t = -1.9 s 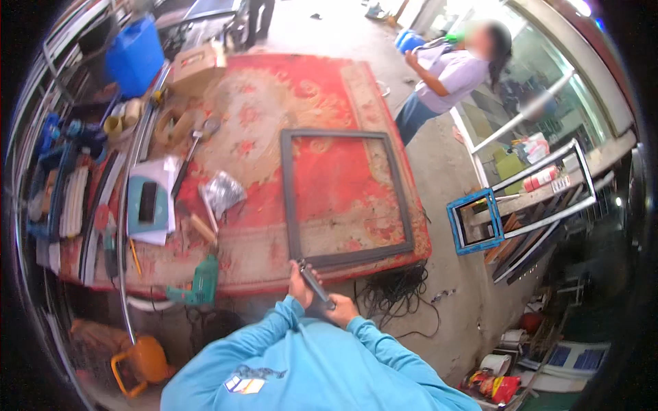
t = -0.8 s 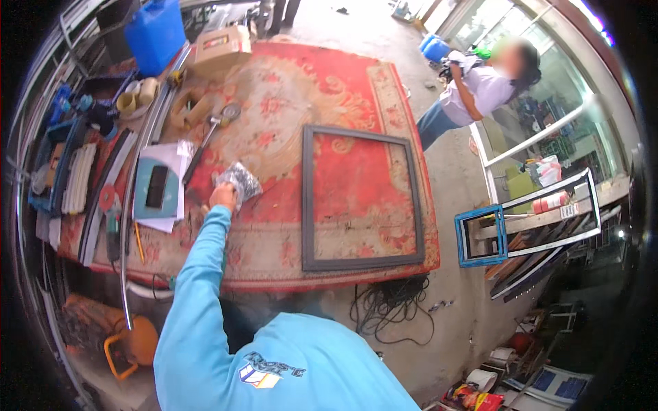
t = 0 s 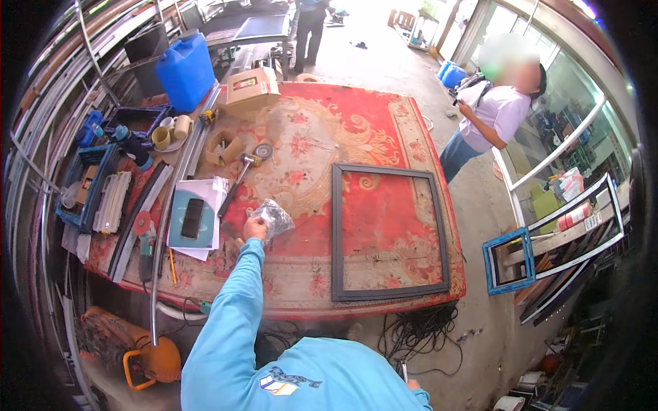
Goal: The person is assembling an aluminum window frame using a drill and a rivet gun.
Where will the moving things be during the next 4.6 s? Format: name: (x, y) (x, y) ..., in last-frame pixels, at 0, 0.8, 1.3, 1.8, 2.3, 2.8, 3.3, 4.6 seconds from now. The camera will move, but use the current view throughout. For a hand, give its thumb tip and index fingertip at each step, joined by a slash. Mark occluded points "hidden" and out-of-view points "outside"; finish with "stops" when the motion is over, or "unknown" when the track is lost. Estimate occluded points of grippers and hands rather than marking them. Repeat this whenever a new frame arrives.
hand rivet gun: (404, 372) (398, 369) (396, 359) (395, 366) (396, 361) (410, 393) (410, 383) (405, 356)
left hand: (267, 223)/(266, 220) (260, 261)/(258, 266) (271, 355)/(266, 358) (280, 360)/(277, 367) (273, 371)/(270, 380) (265, 363)/(260, 373) (272, 354)/(271, 372) (297, 333)/(302, 326)
right hand: (398, 382)/(403, 381) (394, 383)/(398, 383) (392, 375)/(394, 374) (396, 381)/(396, 378) (391, 374)/(392, 374) (405, 404)/(392, 409) (400, 399)/(390, 400) (403, 376)/(406, 376)

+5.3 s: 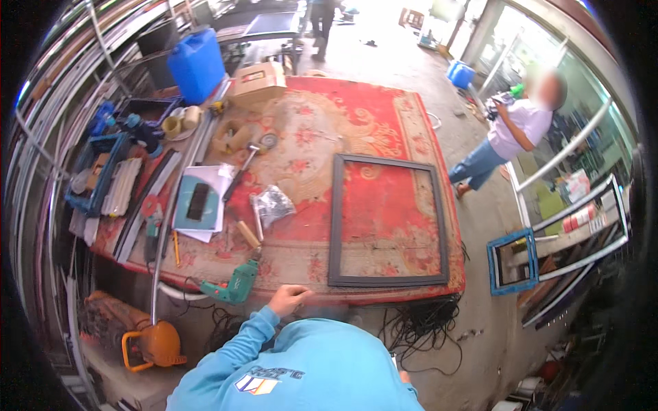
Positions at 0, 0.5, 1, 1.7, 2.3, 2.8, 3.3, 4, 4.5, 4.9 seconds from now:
hand rivet gun: (395, 363) (394, 334) (365, 299) (356, 295) (364, 294) (371, 296) (372, 295) (351, 298) (345, 284) (345, 285)
small silver rivet: (324, 295) (347, 286) (350, 266) (340, 265) (355, 266) (360, 269) hidden hidden hidden hidden
left hand: (310, 292)/(309, 297) (344, 285)/(347, 284) (346, 264)/(347, 259) (337, 259)/(336, 257) (350, 263)/(353, 256) (361, 272)/(359, 261) (338, 265)/(335, 259) (336, 289)/(329, 270) stops
right hand: (389, 373)/(395, 374) (396, 353)/(398, 347) (373, 320)/(372, 302) (367, 321)/(367, 299) (369, 319)/(371, 295) (369, 305)/(379, 282) (367, 294)/(369, 294) (350, 284)/(349, 293) (342, 281)/(353, 295) (340, 282)/(353, 295)

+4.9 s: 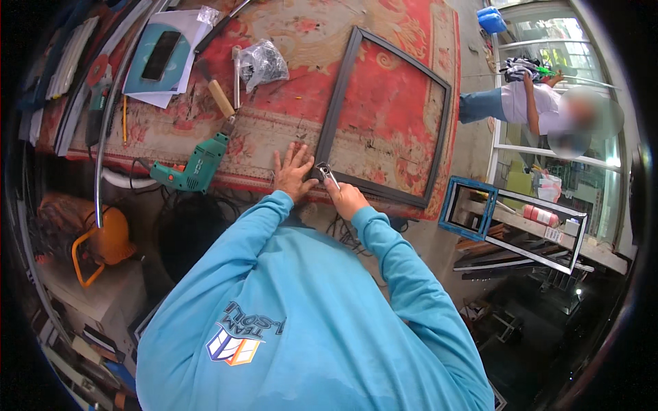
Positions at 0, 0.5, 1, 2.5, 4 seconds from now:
hand rivet gun: (330, 182) (334, 194) (327, 175) (332, 197) (328, 195)
left hand: (316, 182)/(312, 159) (317, 182)/(313, 158) (320, 182)/(317, 158) (310, 158)/(325, 175) (306, 156)/(325, 174)
right hand: (328, 179)/(335, 194) (325, 183)/(340, 185) (333, 181)/(342, 168) (331, 224)/(337, 224) (325, 227)/(334, 221)

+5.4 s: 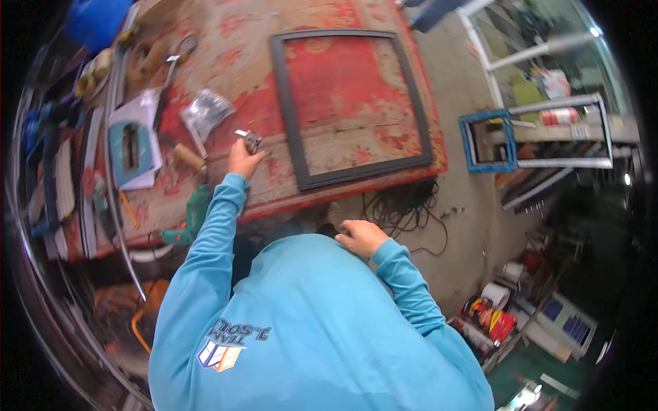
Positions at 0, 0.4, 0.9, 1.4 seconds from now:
hand rivet gun: (250, 146) (251, 148) (240, 169) (240, 169)
left hand: (261, 151)/(249, 146) (259, 155)/(250, 140) (303, 203)/(283, 181) (304, 176)/(286, 166)
right hand: (338, 237)/(344, 229) (364, 210)/(365, 206) (419, 150)/(432, 146) (404, 183)/(412, 184)

